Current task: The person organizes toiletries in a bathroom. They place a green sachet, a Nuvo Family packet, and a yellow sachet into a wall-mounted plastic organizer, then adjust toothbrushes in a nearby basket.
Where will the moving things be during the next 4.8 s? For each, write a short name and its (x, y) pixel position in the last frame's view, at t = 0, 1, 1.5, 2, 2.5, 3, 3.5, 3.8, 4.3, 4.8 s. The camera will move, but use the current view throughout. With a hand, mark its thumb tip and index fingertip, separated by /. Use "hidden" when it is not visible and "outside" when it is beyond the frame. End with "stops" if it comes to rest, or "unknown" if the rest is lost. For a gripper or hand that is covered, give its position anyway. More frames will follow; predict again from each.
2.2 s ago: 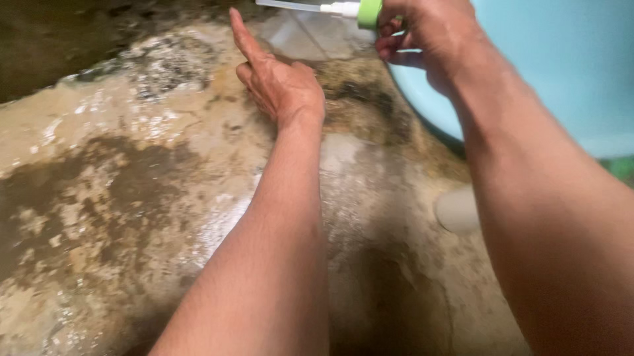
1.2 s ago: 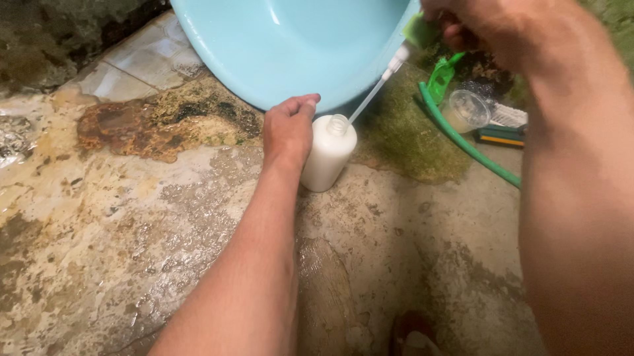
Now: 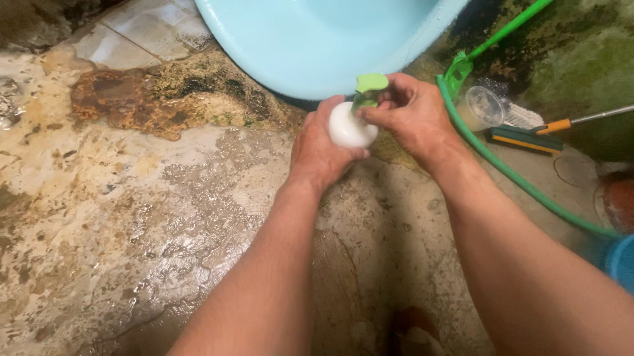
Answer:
green pump dispenser head: (369, 93) (376, 91) (375, 94) (376, 95) (377, 95) (377, 93) (376, 95) (376, 95) (374, 95) (386, 71)
white plastic bottle: (350, 129) (349, 143) (349, 144) (347, 148) (349, 147) (347, 143) (347, 145) (347, 144) (348, 139) (358, 153)
left hand: (371, 160)/(342, 99) (372, 74)/(368, 78) (369, 76)/(363, 80) (371, 77)/(365, 79) (373, 79)/(367, 80) (371, 75)/(367, 77) (372, 78)/(366, 79) (370, 79)/(367, 81) (358, 125)/(339, 94) (381, 149)/(375, 106)
right hand: (362, 115)/(366, 92) (357, 118)/(370, 94) (353, 120)/(378, 62) (352, 122)/(383, 70) (356, 117)/(378, 91) (360, 114)/(374, 79) (357, 121)/(369, 88) (364, 122)/(376, 90) (361, 122)/(373, 101) (382, 97)/(371, 90)

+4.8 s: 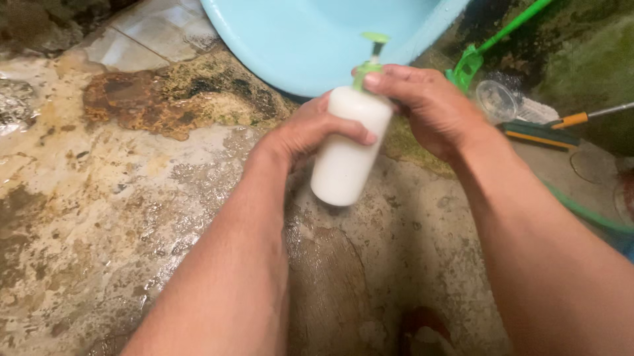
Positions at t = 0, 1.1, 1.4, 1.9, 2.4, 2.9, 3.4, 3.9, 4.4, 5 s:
green pump dispenser head: (371, 57) (448, 48) (529, 52) (545, 96) (566, 139) (556, 157) (555, 171) (552, 202) stops
white plastic bottle: (351, 145) (412, 97) (449, 105) (495, 125) (551, 134) (530, 157) (465, 223) stops
left hand: (370, 138)/(364, 95) (424, 135)/(398, 68) (427, 121)/(404, 70) (491, 127)/(477, 128) (560, 137)/(556, 141) (555, 122)/(541, 125) (501, 37)/(454, 6) outside unknown
right hand: (365, 82)/(357, 77) (427, 64)/(445, 80) (502, 58)/(519, 82) (537, 96)/(546, 116) (566, 130)/(590, 134) (574, 156)/(590, 159) (573, 9)/outside outside unknown

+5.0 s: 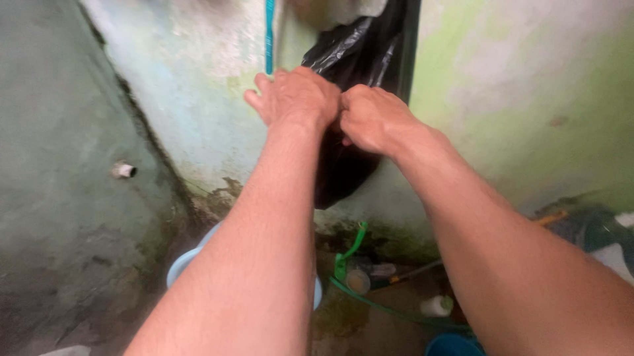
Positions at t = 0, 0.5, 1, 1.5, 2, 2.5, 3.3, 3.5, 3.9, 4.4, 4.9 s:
black plastic bag: (362, 99) (362, 136) (373, 122) (386, 131) (379, 134) (373, 138) (387, 128) (394, 130) (394, 138) (381, 156) (442, 231)
strip of green shampoo sachets: hidden (351, 127) (373, 113) (377, 123) (388, 113) (377, 123) (416, 105) (419, 81) (417, 100) (439, 70) outside
left hand: (318, 91)/(308, 89) (328, 101)/(315, 87) (342, 118)/(337, 99) (342, 141)/(332, 130) (339, 102)/(339, 96) (328, 162)/(343, 169) (331, 118)/(319, 136) (369, 61)/(338, 67) (367, 113)/(354, 74) (421, 58)/(381, 18) outside
right hand: (351, 117)/(344, 125) (359, 97)/(354, 97) (372, 125)/(375, 130) (384, 165)/(380, 145) (385, 163)/(383, 158) (368, 171)/(374, 163) (416, 93)/(414, 97) (453, 68)/(431, 78) (447, 78)/(437, 88) (491, 34)/(450, 32) outside

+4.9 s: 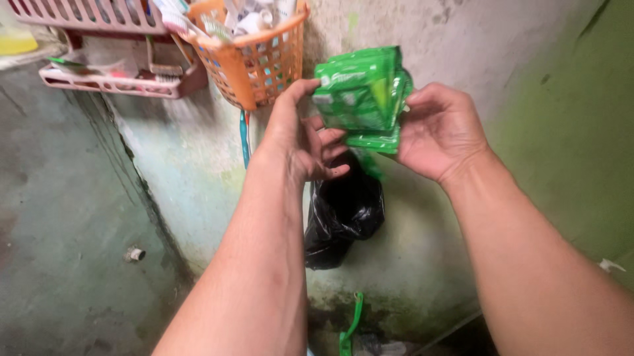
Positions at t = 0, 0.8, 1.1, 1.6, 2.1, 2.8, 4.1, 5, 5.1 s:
strip of green shampoo sachets: (362, 99) (340, 155) (343, 191) (258, 155) (181, 172) (57, 87) outside outside outside
left hand: (322, 83)/(349, 114) (324, 44)/(340, 65) (286, 42)/(312, 66) (176, 34)/(217, 42) (82, 73)/(107, 71) outside/(129, 1) outside outside outside
right hand: (409, 92)/(378, 87) (384, 68)/(368, 68) (365, 80)/(362, 85) (297, 61)/(291, 62) outside outside outside outside outside

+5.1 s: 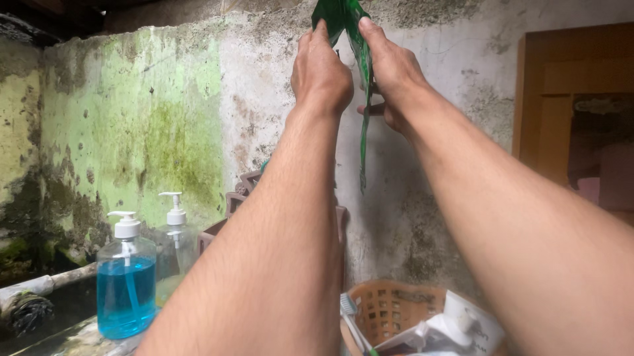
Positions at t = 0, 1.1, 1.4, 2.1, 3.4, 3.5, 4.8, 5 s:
strip of green shampoo sachets: (359, 64) (343, 138) (343, 138) hidden hidden hidden hidden hidden
blue Nuvo Family pouch: (289, 214) (289, 214) (289, 214) (366, 185) (348, 263) (384, 299) outside outside
left hand: (328, 68)/(317, 22) (326, 105)/(308, 82) (244, 131)/(258, 114) (265, 243)/(263, 220) (235, 302)/(255, 288) (268, 334)/(283, 318) outside outside
right hand: (365, 22)/(359, 46) (360, 93)/(362, 105) (322, 162)/(335, 184) (414, 155)/(418, 167) (438, 240)/(410, 231) (491, 267)/(462, 262) outside unknown

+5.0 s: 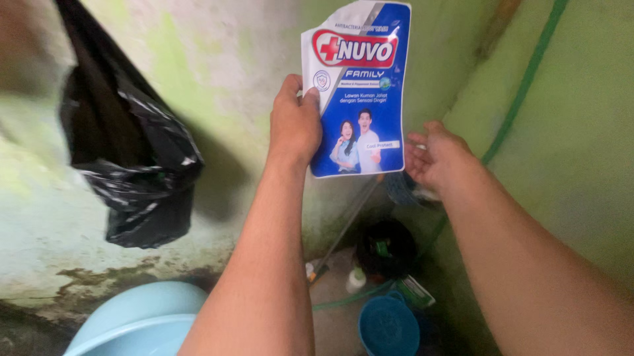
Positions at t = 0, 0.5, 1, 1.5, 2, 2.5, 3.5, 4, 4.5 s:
blue Nuvo Family pouch: (357, 93) (375, 119) (373, 127) (379, 130) (419, 140) (380, 148) (461, 148) (451, 152) (427, 148)
white and yellow pouch: (428, 194) (428, 194) (445, 185) (458, 175) (476, 131) (424, 153) (504, 132) (492, 139) (472, 136)
dark clear bottle with white pump: hidden (412, 139) (412, 139) (412, 139) (412, 139) (412, 139) (412, 139) (395, 141) (392, 147)
left hand: (312, 92)/(312, 87) (342, 119)/(340, 113) (340, 125)/(339, 121) (347, 129)/(346, 125) (375, 137)/(386, 135) (347, 140)/(349, 143) (387, 155)/(388, 149) (397, 154)/(394, 149) (383, 135)/(360, 110)
right hand: (428, 123)/(409, 138) (445, 189)/(437, 194) (445, 193)/(443, 192) (468, 171)/(471, 168) (429, 154)/(431, 142) (446, 143)/(427, 150) (476, 155)/(475, 168) (462, 167)/(466, 173) (450, 159)/(460, 165)

